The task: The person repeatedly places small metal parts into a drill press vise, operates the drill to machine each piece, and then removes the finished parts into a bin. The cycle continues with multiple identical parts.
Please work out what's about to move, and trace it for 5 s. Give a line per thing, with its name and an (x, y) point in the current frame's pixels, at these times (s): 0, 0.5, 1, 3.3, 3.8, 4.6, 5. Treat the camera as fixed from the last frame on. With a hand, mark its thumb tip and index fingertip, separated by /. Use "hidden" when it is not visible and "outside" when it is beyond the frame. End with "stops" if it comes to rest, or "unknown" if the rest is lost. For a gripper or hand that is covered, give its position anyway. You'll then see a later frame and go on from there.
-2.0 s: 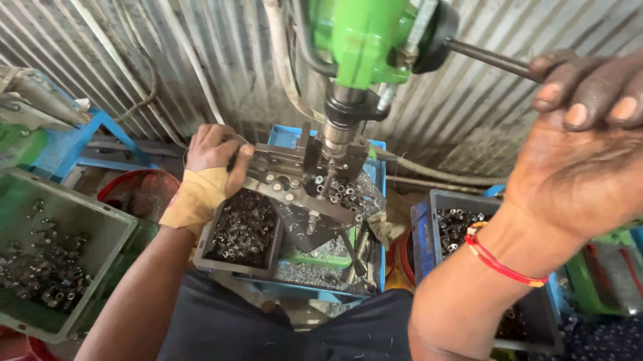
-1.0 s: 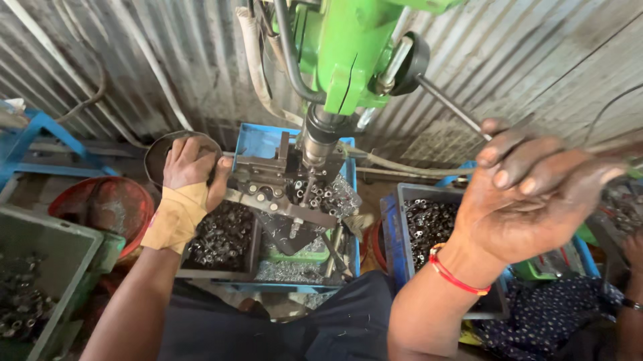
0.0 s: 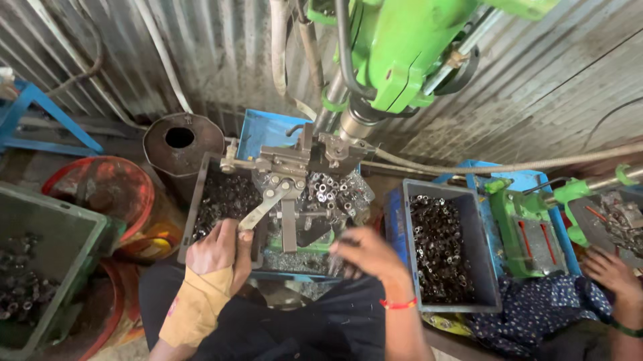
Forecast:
flat steel vise clamp lever: (255, 216) (259, 214) (258, 214) (250, 193) (250, 192) (246, 216) (246, 224)
small metal nut: hidden (350, 202) (326, 175) hidden hidden hidden hidden
left hand: (247, 232)/(238, 234) (248, 231)/(241, 230) (245, 231)/(239, 233) (239, 161)/(233, 160) (242, 160)/(235, 158) (236, 234)/(230, 219) (242, 239)/(234, 235)
right hand: (331, 247)/(330, 252) (338, 213)/(346, 202) (327, 181)/(336, 168) (613, 183)/(596, 151) (635, 202)/(579, 188) (350, 176)/(339, 176) (323, 244)/(324, 248)

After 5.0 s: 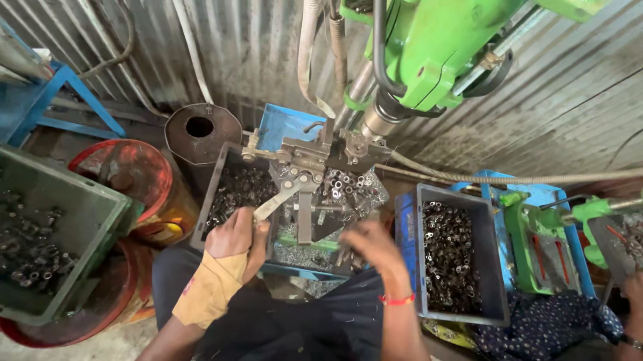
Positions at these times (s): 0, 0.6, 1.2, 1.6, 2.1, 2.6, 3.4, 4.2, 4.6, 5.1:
drill press feed handle (metal rod): hidden hidden hidden hidden (568, 107) (556, 118) (543, 123) hidden hidden hidden
flat steel vise clamp lever: (267, 208) (272, 207) (273, 177) (274, 175) (274, 174) (275, 174) (276, 173) (271, 209) stops
left hand: (263, 222)/(254, 217) (265, 223)/(255, 220) (259, 151)/(258, 135) (266, 144)/(261, 143) (267, 143)/(261, 141) (267, 143)/(263, 139) (271, 141)/(264, 136) (264, 233)/(257, 216) stops
right hand: (337, 236)/(338, 239) (356, 198)/(361, 192) (433, 133)/(420, 135) outside outside outside/(629, 190) outside/(581, 205) (369, 174)/(361, 174) (335, 224)/(338, 220) (344, 204)/(346, 198)

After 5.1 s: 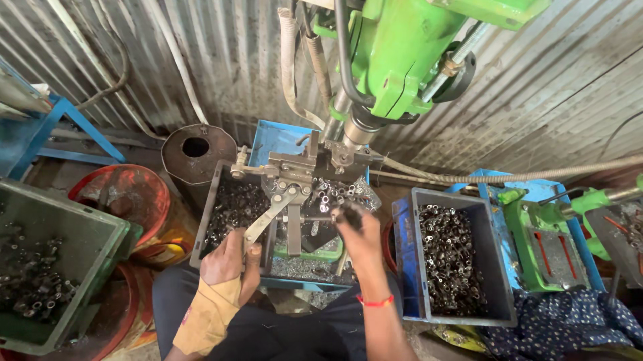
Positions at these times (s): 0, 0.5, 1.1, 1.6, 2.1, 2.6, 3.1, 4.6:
drill press feed handle (metal rod): hidden hidden hidden (522, 105) (521, 113) (513, 116) hidden hidden
flat steel vise clamp lever: (260, 224) (251, 205) (261, 190) (261, 189) (263, 191) (262, 189) (259, 206) (262, 220)
left hand: (254, 246)/(246, 233) (228, 194)/(223, 176) (253, 161)/(247, 160) (253, 161)/(249, 157) (254, 159)/(251, 158) (253, 158)/(250, 157) (241, 207)/(237, 178) (254, 241)/(247, 233)
right hand: (333, 214)/(335, 208) (360, 170)/(363, 170) unknown

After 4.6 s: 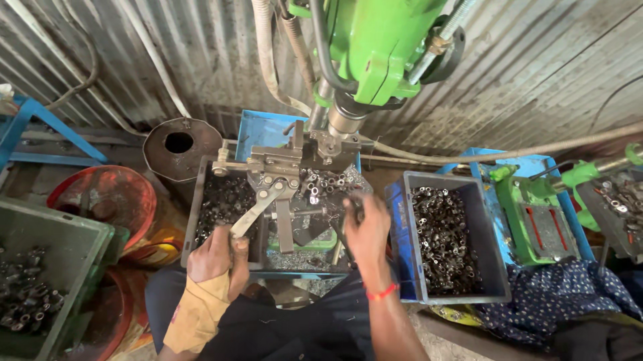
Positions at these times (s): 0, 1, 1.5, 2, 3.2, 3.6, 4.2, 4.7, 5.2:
drill press feed handle (metal rod): hidden hidden hidden hidden (496, 101) (481, 125) hidden hidden hidden
flat steel vise clamp lever: (248, 218) (248, 217) (243, 187) (244, 188) (244, 187) (245, 188) (246, 216) stops
small metal nut: (349, 199) (323, 172) hidden hidden hidden hidden hidden hidden hidden
left hand: (242, 239)/(233, 231) (241, 239)/(232, 235) (228, 161)/(225, 154) (234, 160)/(228, 155) (235, 158)/(229, 154) (232, 161)/(229, 154) (236, 236)/(228, 238) (237, 235)/(227, 240) (237, 234)/(230, 233)
right hand: (344, 203)/(347, 198) (333, 175)/(334, 172) (422, 103)/(409, 99) unknown

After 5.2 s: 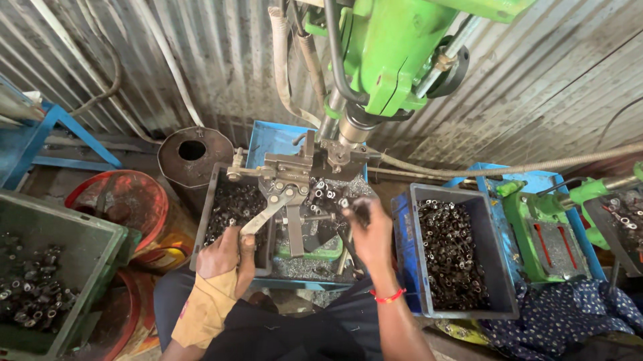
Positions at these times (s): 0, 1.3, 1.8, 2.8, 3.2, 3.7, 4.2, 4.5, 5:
drill press feed handle (metal rod): hidden hidden (525, 74) (496, 108) (495, 115) hidden hidden hidden hidden
flat steel vise clamp lever: (258, 220) (259, 191) (259, 191) (258, 191) (260, 191) (256, 209) (257, 223) stops
left hand: (250, 236)/(243, 235) (252, 161)/(248, 160) (250, 161)/(243, 163) (253, 160)/(244, 159) (254, 160)/(246, 158) (239, 207)/(233, 183) (255, 239)/(247, 232) stops
right hand: (345, 210)/(351, 202) (471, 55)/(447, 38) outside (637, 197)/(581, 185) (615, 203)/(553, 197) (432, 164)/(421, 163) (331, 235)/(330, 238) (317, 233)/(329, 222) (343, 190)/(342, 182)

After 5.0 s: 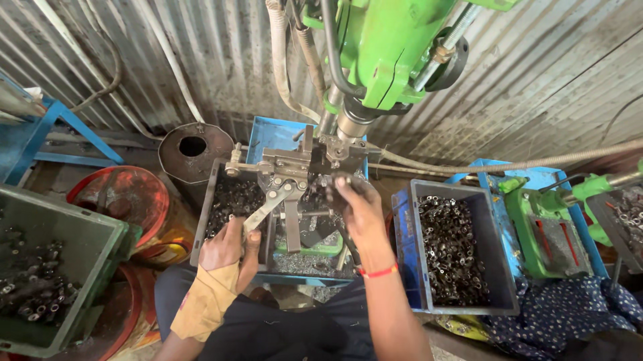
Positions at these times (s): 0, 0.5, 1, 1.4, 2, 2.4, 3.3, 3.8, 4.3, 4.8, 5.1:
drill press feed handle (metal rod): hidden hidden hidden (516, 86) (507, 98) (502, 103) hidden hidden hidden hidden hidden
flat steel vise clamp lever: (257, 217) (252, 191) (257, 187) (258, 186) (258, 187) (257, 187) (252, 204) (255, 220) stops
small metal nut: hidden hidden hidden hidden hidden hidden hidden hidden hidden (352, 189) (337, 169)
left hand: (256, 231)/(246, 227) (236, 172)/(231, 158) (246, 157)/(241, 155) (247, 157)/(240, 155) (249, 156)/(241, 155) (250, 156)/(242, 155) (236, 202)/(230, 171) (253, 237)/(245, 220) (255, 236)/(247, 221) (255, 234)/(247, 219) (251, 232)/(243, 217)
right hand: (343, 185)/(342, 178) (395, 148)/(392, 151) outside outside/(612, 112) outside/(580, 172) outside/(567, 184) (440, 160)/(428, 158) (342, 204)/(339, 205) (334, 205)/(340, 188) (351, 195)/(348, 188) (340, 173)/(339, 169)

